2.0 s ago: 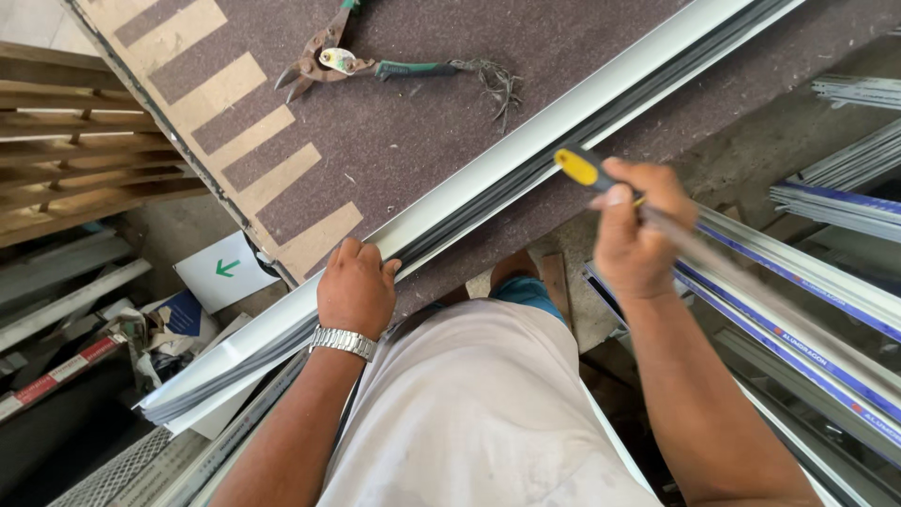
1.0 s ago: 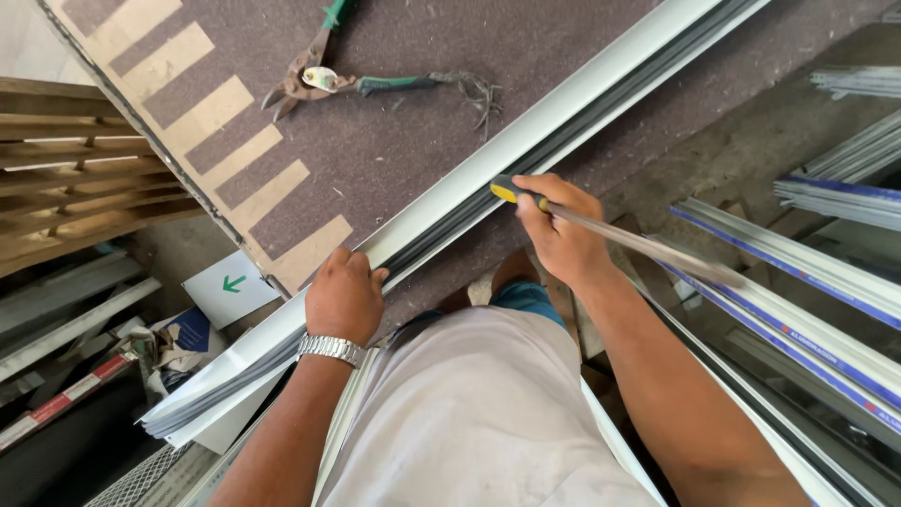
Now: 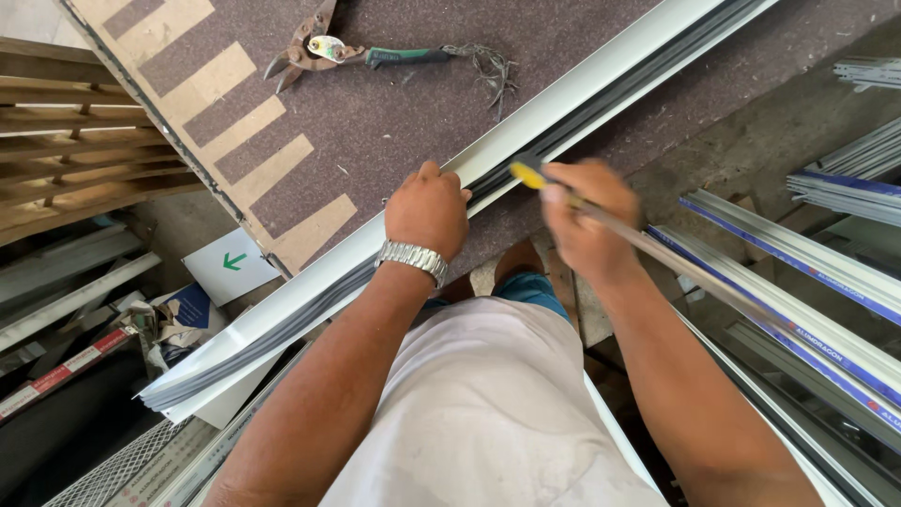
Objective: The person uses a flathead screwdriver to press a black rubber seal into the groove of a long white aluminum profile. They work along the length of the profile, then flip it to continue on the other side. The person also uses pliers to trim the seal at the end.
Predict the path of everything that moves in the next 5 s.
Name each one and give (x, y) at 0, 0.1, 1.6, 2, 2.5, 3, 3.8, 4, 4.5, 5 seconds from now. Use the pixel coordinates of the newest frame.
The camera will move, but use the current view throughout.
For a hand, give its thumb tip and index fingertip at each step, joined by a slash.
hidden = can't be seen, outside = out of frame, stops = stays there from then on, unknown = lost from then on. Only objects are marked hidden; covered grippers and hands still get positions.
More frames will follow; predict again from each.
long metal tool with yellow and black handle: (633, 237) (628, 243) (676, 242) (648, 222) (621, 203) (700, 171) (686, 125) (636, 165) (642, 199) (632, 176)
long white aluminum profile: (472, 166) (469, 171) (488, 165) (484, 164) (476, 153) (465, 164) (463, 165) (459, 174) (445, 180) (443, 181)
black rubber seal strip: (481, 186) (480, 192) (493, 190) (485, 191) (481, 178) (473, 186) (471, 185) (468, 193) (459, 198) (458, 199)
left hand: (467, 196)/(452, 198) (463, 197)/(450, 198) (461, 203)/(458, 188) (463, 197)/(457, 185) (460, 193)/(456, 189) (445, 197)/(439, 191) (458, 204)/(441, 197) (456, 204)/(440, 199) (447, 206)/(438, 201) (441, 203)/(437, 200)
right hand: (556, 187)/(558, 169) (539, 188)/(537, 168) (560, 171)/(559, 153) (557, 174)/(554, 159) (528, 174)/(520, 160) (569, 147)/(562, 123) (585, 135)/(591, 125) (554, 168)/(554, 158) (529, 177)/(530, 170) (520, 166)/(523, 160)

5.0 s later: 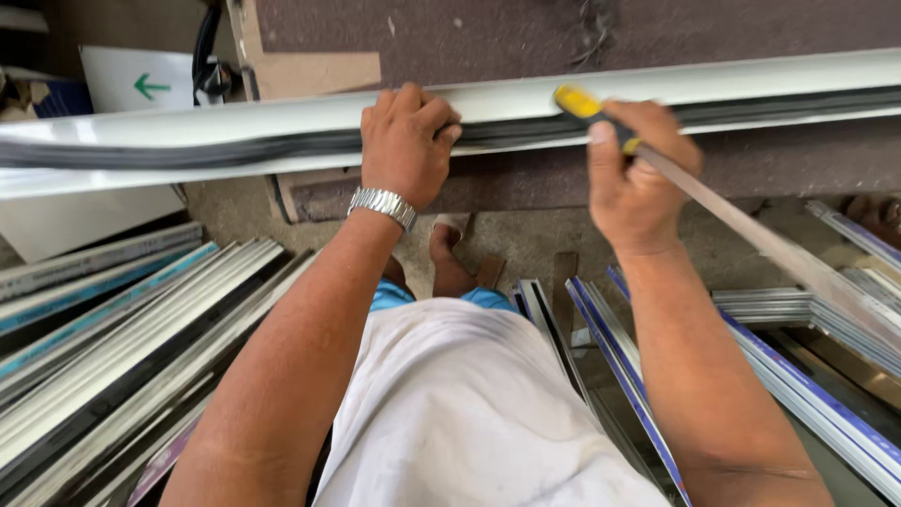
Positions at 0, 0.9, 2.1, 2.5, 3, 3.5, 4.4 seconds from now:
long metal tool with yellow and black handle: (697, 190) (691, 167) (683, 206) (615, 189) (607, 198) (650, 206) (584, 195)
long white aluminum profile: (472, 107) (463, 107) (433, 103) (429, 113) (417, 114) (410, 113) (409, 115)
black rubber seal strip: (476, 135) (463, 134) (435, 131) (432, 142) (421, 142) stops
left hand: (456, 130)/(453, 124) (438, 143)/(433, 127) (371, 139)/(347, 148) stops
right hand: (587, 124)/(591, 120) (581, 129)/(593, 124) (566, 128)/(574, 109) (527, 143)/(532, 128) (512, 144)/(509, 129) (545, 130)/(546, 113) (495, 152)/(499, 133)

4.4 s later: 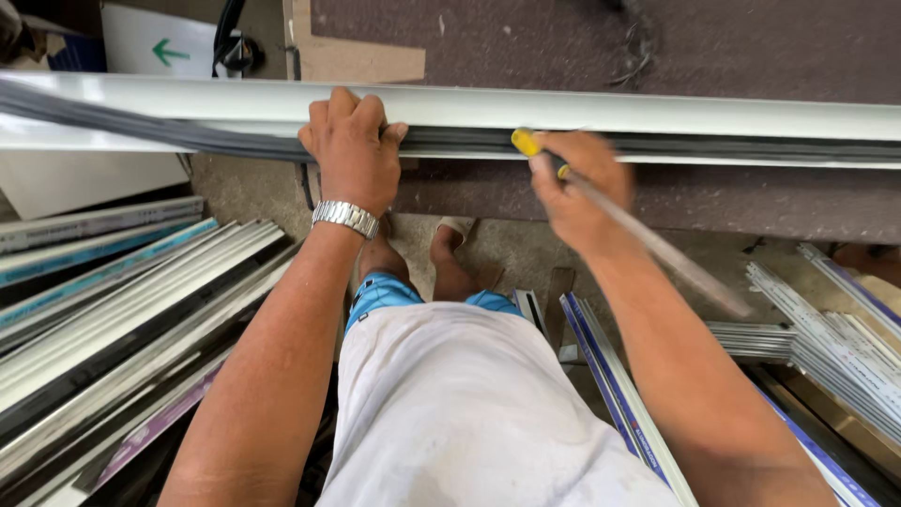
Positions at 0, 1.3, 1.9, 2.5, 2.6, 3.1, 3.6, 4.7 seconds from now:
long metal tool with yellow and black handle: (622, 217) (622, 234) (550, 211) (557, 220) (563, 219) (546, 223) (498, 241) (488, 228)
long white aluminum profile: (450, 111) (418, 103) (422, 105) (422, 111) (414, 105) (405, 110) (406, 107) (398, 101)
black rubber seal strip: (450, 139) (421, 129) (425, 133) (420, 139) (411, 134) (399, 136) (394, 134) (381, 126)
left hand: (402, 128)/(383, 136) (396, 127)/(379, 128) (399, 126)/(382, 130) (391, 143)/(363, 137) (364, 144)/(334, 142) (306, 127)/(286, 118) (301, 123)/(282, 115) (299, 116)/(279, 108)
right hand: (540, 162)/(547, 144) (510, 145)/(507, 125) (471, 156)/(463, 138) (463, 159)/(459, 142) (466, 160)/(463, 139) (460, 146)/(469, 153) (452, 148)/(465, 147) (414, 140)/(424, 127)

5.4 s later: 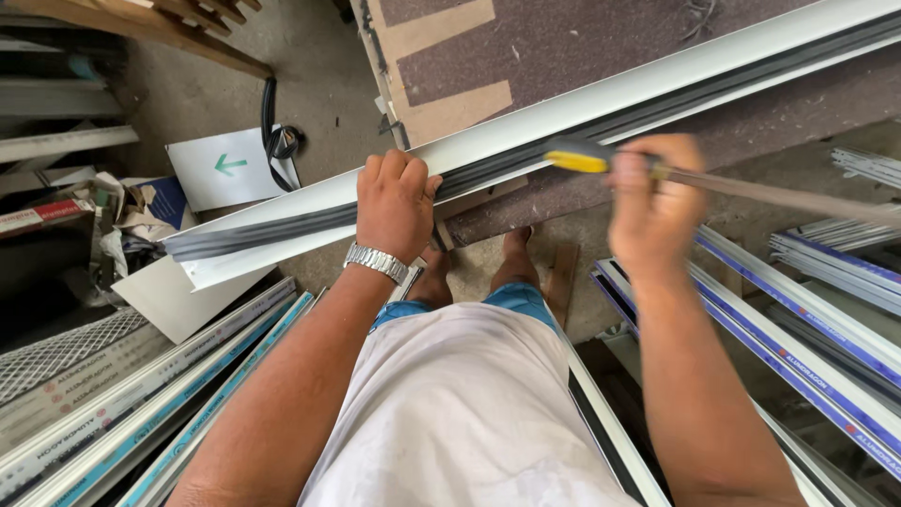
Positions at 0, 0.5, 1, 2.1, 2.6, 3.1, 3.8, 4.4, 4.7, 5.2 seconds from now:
long metal tool with yellow and black handle: (711, 183) (689, 230) (676, 247) (654, 248) (631, 246) (673, 229) (727, 222) (840, 164) (866, 157) (845, 144)
long white aluminum profile: (514, 132) (517, 132) (512, 131) (497, 135) (495, 143) (510, 128) (578, 105) (614, 82) (634, 81) (576, 106)
black rubber seal strip: (514, 158) (517, 156) (512, 158) (499, 161) (487, 172) (510, 155) (575, 132) (612, 110) (616, 113) (577, 128)
left hand: (437, 182)/(424, 180) (439, 180)/(425, 179) (437, 184)/(423, 180) (438, 183)/(424, 181) (433, 178)/(422, 174) (431, 177)/(419, 175) (436, 175)/(419, 175) (431, 173)/(417, 177) (430, 173)/(415, 180) (378, 221)/(350, 236)
right hand: (625, 151)/(630, 148) (599, 153)/(603, 138) (559, 166)/(559, 151) (539, 172)/(542, 150) (533, 171)/(532, 154) (595, 151)/(598, 134) (674, 129)/(689, 102) (799, 85)/(809, 59) (806, 74)/(813, 54) (781, 69)/(793, 53)

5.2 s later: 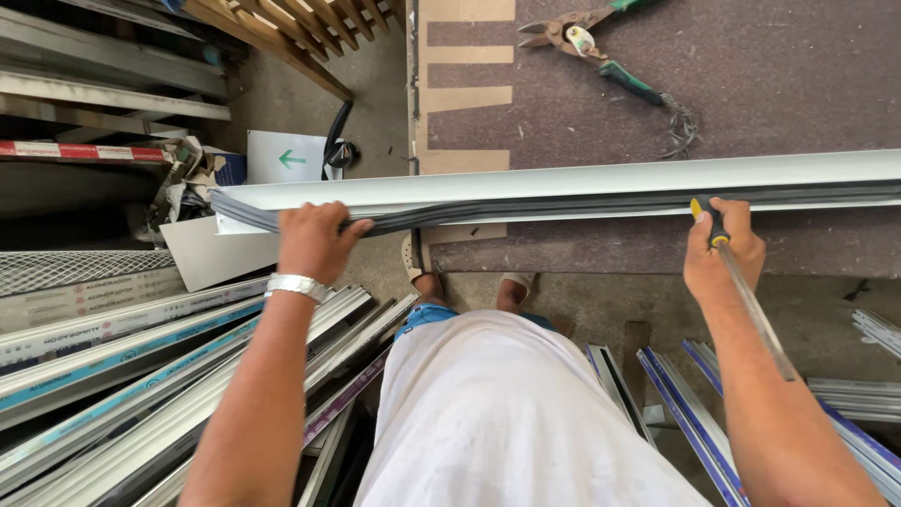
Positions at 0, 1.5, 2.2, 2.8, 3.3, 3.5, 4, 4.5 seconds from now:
long metal tool with yellow and black handle: (738, 279) (564, 286) (566, 298) (569, 289) (542, 269) (557, 296) (551, 289) (548, 271)
long white aluminum profile: (549, 187) (447, 185) (463, 194) (517, 197) (504, 197) (508, 200) (499, 196) (496, 202)
black rubber seal strip: (549, 206) (460, 206) (476, 216) (513, 218) (492, 219) (505, 220) (497, 217) (481, 225)
left hand: (371, 225)/(344, 230) (244, 236)/(243, 232) (249, 224)/(246, 221) (253, 220)/(237, 220) (254, 220)/(236, 219) (254, 220)/(235, 222) stops
right hand: (703, 211)/(713, 201) (544, 222)/(557, 202) (540, 231)/(555, 208) (507, 223)/(513, 202) (488, 215)/(500, 210) (499, 219)/(508, 214) (489, 218)/(497, 208) (485, 218)/(490, 208)

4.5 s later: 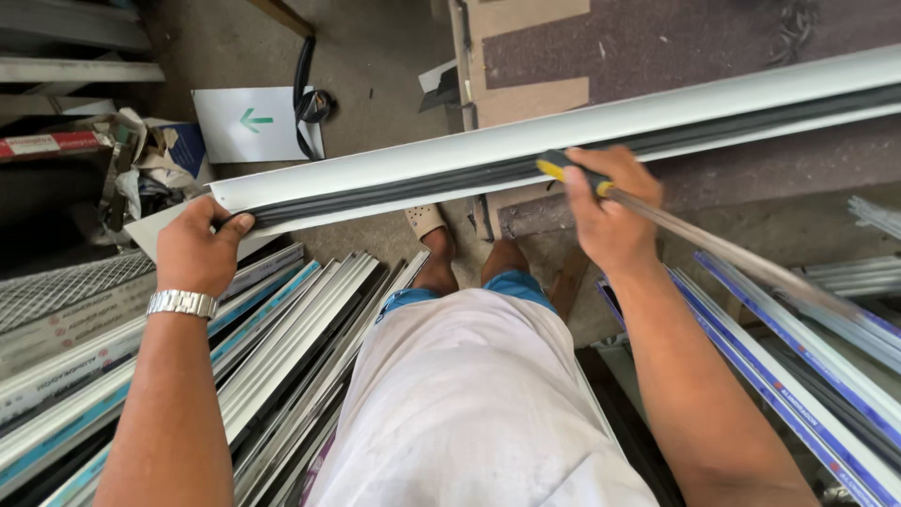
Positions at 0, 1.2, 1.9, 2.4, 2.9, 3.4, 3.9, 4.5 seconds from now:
long metal tool with yellow and black handle: (676, 225) (655, 255) (589, 235) (565, 233) (552, 217) (570, 207) (564, 254) (501, 231)
long white aluminum profile: (549, 137) (536, 125) (524, 133) (522, 128) (513, 122) (499, 123) (507, 123) (498, 124)
black rubber seal strip: (532, 168) (525, 158) (529, 158) (535, 149) (528, 145) (504, 153) (514, 151) (518, 151)
right hand: (578, 167)/(582, 152) (537, 185)/(539, 163) (492, 190)/(492, 162) (472, 199)/(470, 171) (450, 188)/(442, 166) (463, 185)/(463, 165) (430, 193)/(429, 176) (422, 200)/(416, 182)

